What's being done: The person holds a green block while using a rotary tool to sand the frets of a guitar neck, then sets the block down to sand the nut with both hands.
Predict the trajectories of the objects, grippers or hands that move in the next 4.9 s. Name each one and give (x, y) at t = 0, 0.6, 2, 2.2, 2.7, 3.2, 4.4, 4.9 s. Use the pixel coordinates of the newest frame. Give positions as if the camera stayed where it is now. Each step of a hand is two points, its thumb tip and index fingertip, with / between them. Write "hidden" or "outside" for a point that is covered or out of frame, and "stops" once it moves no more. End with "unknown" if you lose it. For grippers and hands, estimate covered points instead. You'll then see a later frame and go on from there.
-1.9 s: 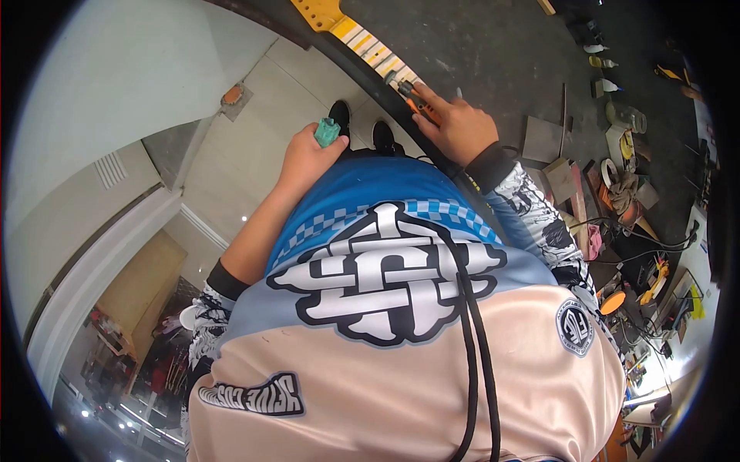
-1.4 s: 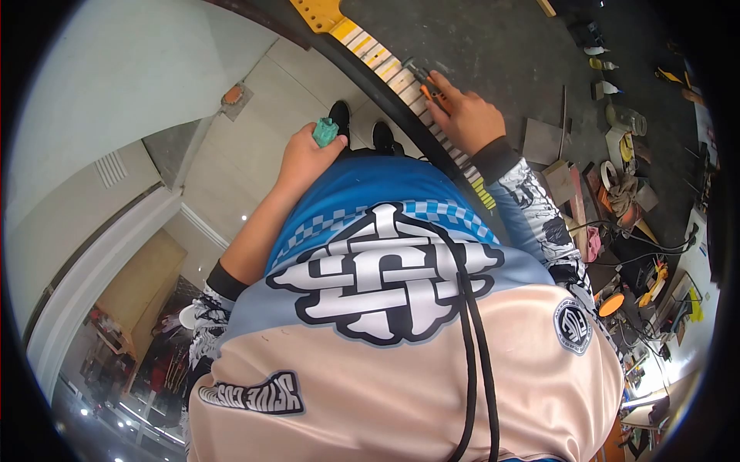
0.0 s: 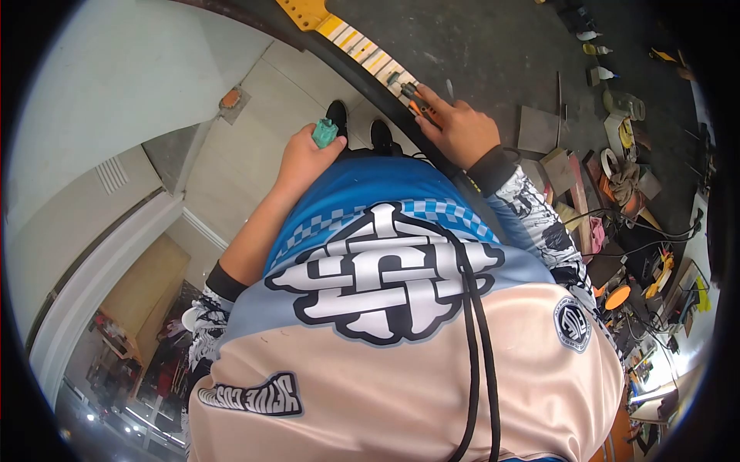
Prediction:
green polishing compound block: (325, 133) (323, 130) (334, 157) (325, 163) (317, 170) (329, 166) (338, 170) (335, 168)
orange and black rotary tool: (421, 105) (440, 88) (383, 166) (371, 176) (432, 132) (424, 129) (383, 183) (448, 132)
left hand: (344, 138)/(327, 141) (343, 135)/(325, 137) (353, 165)/(336, 164) (343, 171)/(327, 169) (333, 179)/(321, 177) (347, 170)/(332, 173) (356, 178)/(341, 177) (353, 173)/(339, 176)
right hand: (423, 122)/(422, 87) (437, 102)/(440, 71) (383, 186)/(378, 148) (369, 197)/(365, 156) (423, 145)/(431, 112) (424, 141)/(423, 108) (382, 202)/(378, 163) (443, 144)/(446, 111)

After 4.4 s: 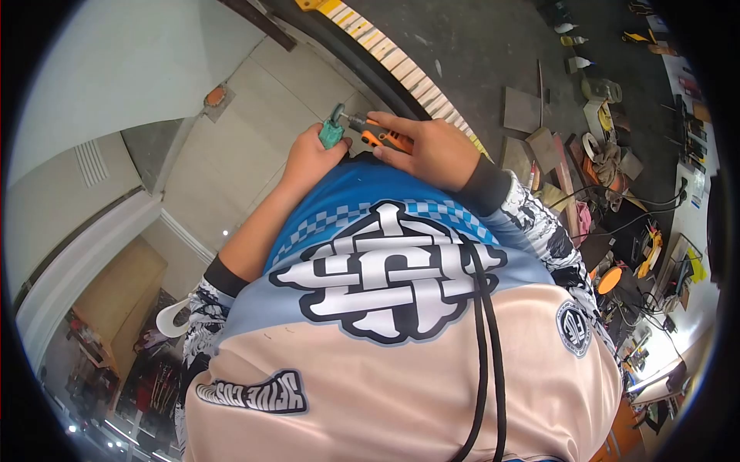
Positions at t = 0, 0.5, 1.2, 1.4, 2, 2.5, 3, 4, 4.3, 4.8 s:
green polishing compound block: (331, 135) (328, 135) (328, 130) (329, 129) (337, 137) (331, 138) (345, 138) (355, 135) (366, 135) (365, 137)
orange and black rotary tool: (382, 135) (440, 101) (451, 86) (449, 92) (392, 154) (441, 114) (439, 113) (449, 122) (431, 143) (459, 125)
left hand: (350, 142)/(333, 144) (347, 139)/(331, 144) (348, 135)/(328, 141) (348, 134)/(329, 139) (353, 147)/(340, 144) (349, 147)/(332, 148) (362, 145)/(345, 149) (375, 142)/(354, 143) (386, 146)/(367, 144) (383, 145)/(365, 146)
right hand: (382, 153)/(376, 118) (435, 111)/(438, 82) (446, 95)/(451, 68) (442, 104)/(446, 74) (386, 172)/(385, 137) (437, 124)/(444, 96) (440, 127)/(443, 97) (444, 135)/(445, 102) (427, 159)/(422, 123) (455, 135)/(458, 104)

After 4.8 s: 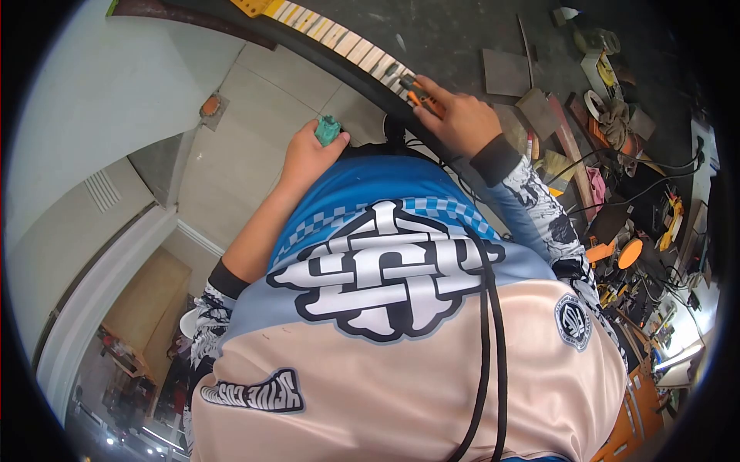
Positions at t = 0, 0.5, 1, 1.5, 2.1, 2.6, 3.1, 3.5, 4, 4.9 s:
green polishing compound block: (327, 131) (325, 134) (327, 130) (328, 130) (330, 132) (325, 132) (330, 133) (326, 138) (332, 143) (348, 147)
orange and black rotary tool: (424, 99) (416, 95) (403, 112) (379, 133) (424, 109) (443, 85) (388, 133) (379, 151) (432, 117) (418, 135)
left hand: (346, 134)/(331, 139) (342, 138)/(328, 143) (348, 134)/(331, 137) (347, 138)/(333, 138) (348, 137)/(333, 140) (344, 138)/(328, 142) (350, 140)/(335, 137) (343, 148)/(330, 144) (349, 147)/(335, 151) (374, 151)/(365, 159)
right hand: (421, 111)/(420, 77) (418, 108)/(414, 75) (401, 129)/(399, 93) (377, 153)/(371, 114) (424, 124)/(421, 90) (441, 97)/(442, 67) (386, 150)/(381, 114) (372, 165)/(372, 130) (432, 132)/(431, 99) (417, 153)/(407, 118)

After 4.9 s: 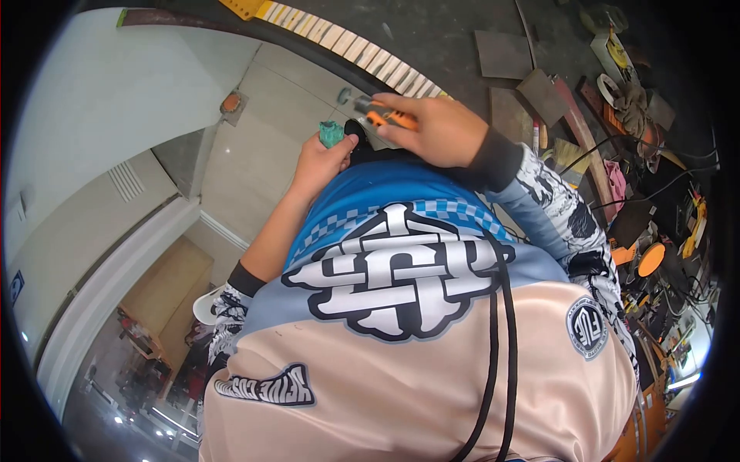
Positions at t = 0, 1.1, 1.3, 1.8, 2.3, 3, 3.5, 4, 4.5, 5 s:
green polishing compound block: (331, 134) (334, 140) (336, 140) (336, 140) (342, 141) (340, 144) (337, 148) (351, 148) (357, 149) (359, 151)
orange and black rotary tool: (388, 115) (433, 96) (428, 109) (448, 84) (387, 135) (438, 113) (451, 96) (415, 140) (411, 145) (448, 126)
left hand: (356, 138)/(348, 146) (359, 142)/(348, 153) (361, 142)/(350, 154) (362, 141)/(353, 154) (368, 147)/(361, 155) (366, 147)/(358, 159) (363, 151)/(354, 165) (375, 153)/(363, 161) (381, 156)/(370, 164) (385, 157)/(373, 164)
right hand: (385, 133)/(379, 101) (434, 111)/(429, 79) (430, 124)/(424, 91) (443, 95)/(444, 65) (393, 152)/(383, 123) (440, 128)/(436, 94) (453, 110)/(451, 77) (418, 158)/(407, 124) (415, 162)/(406, 128) (448, 139)/(444, 107)

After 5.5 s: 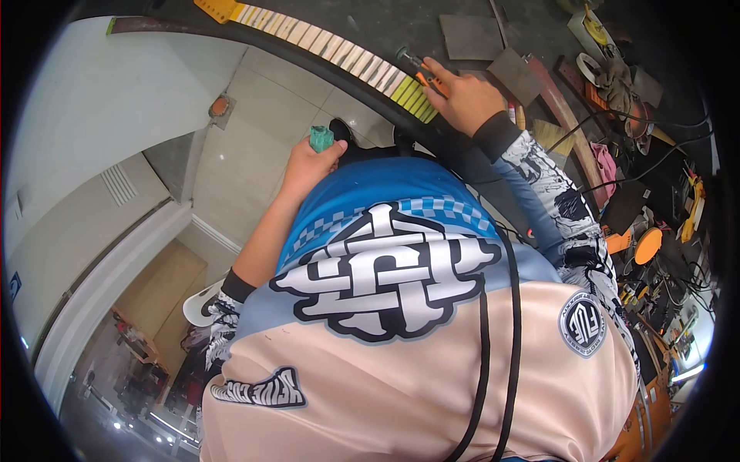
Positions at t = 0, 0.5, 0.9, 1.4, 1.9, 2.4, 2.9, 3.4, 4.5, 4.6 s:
green polishing compound block: (320, 139) (330, 139) (328, 139) (327, 139) (325, 139) (334, 138) (334, 141) (336, 143) (356, 159) (356, 158)
orange and black rotary tool: (431, 80) (381, 130) (396, 119) (417, 114) (436, 90) (381, 132) (433, 108) (428, 114) (410, 154) (409, 154)
left hand: (346, 142)/(336, 151) (354, 144)/(344, 150) (352, 145)/(341, 154) (353, 144)/(342, 153) (351, 144)/(339, 153) (358, 146)/(348, 149) (358, 147)/(345, 155) (361, 147)/(347, 157) (379, 167)/(368, 168) (379, 166)/(367, 167)
right hand: (429, 92)/(428, 59) (385, 147)/(374, 115) (395, 136)/(390, 106) (419, 127)/(412, 94) (436, 104)/(433, 71) (387, 148)/(376, 115) (434, 124)/(429, 90) (429, 129)/(421, 96) (417, 171)/(403, 138) (414, 173)/(400, 139)

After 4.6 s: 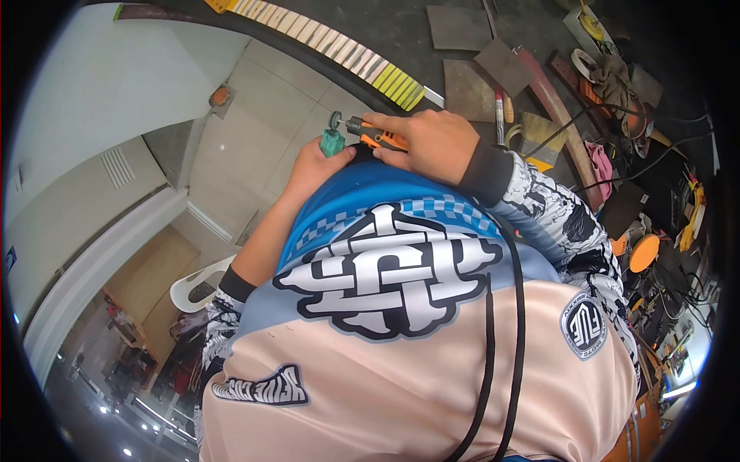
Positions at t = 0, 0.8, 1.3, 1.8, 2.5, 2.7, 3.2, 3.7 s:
green polishing compound block: (332, 142) (319, 142) (317, 143) (325, 144) (319, 145) stops
orange and black rotary tool: (378, 135) (409, 111) (436, 84) (371, 139) (423, 108) (418, 114) (432, 95) (402, 117)
left hand: (354, 151)/(343, 152) (341, 148)/(331, 155) (338, 149)/(328, 156) (347, 153)/(338, 155) (340, 151)/(332, 157) (340, 151)/(331, 157) (336, 152)/(326, 158) (339, 151)/(331, 155)
right hand: (382, 154)/(370, 121) (410, 125)/(405, 92) (433, 95)/(433, 63) (375, 158)/(364, 124) (424, 122)/(420, 88) (419, 128)/(414, 94) (430, 109)/(429, 76) (400, 133)/(395, 97)

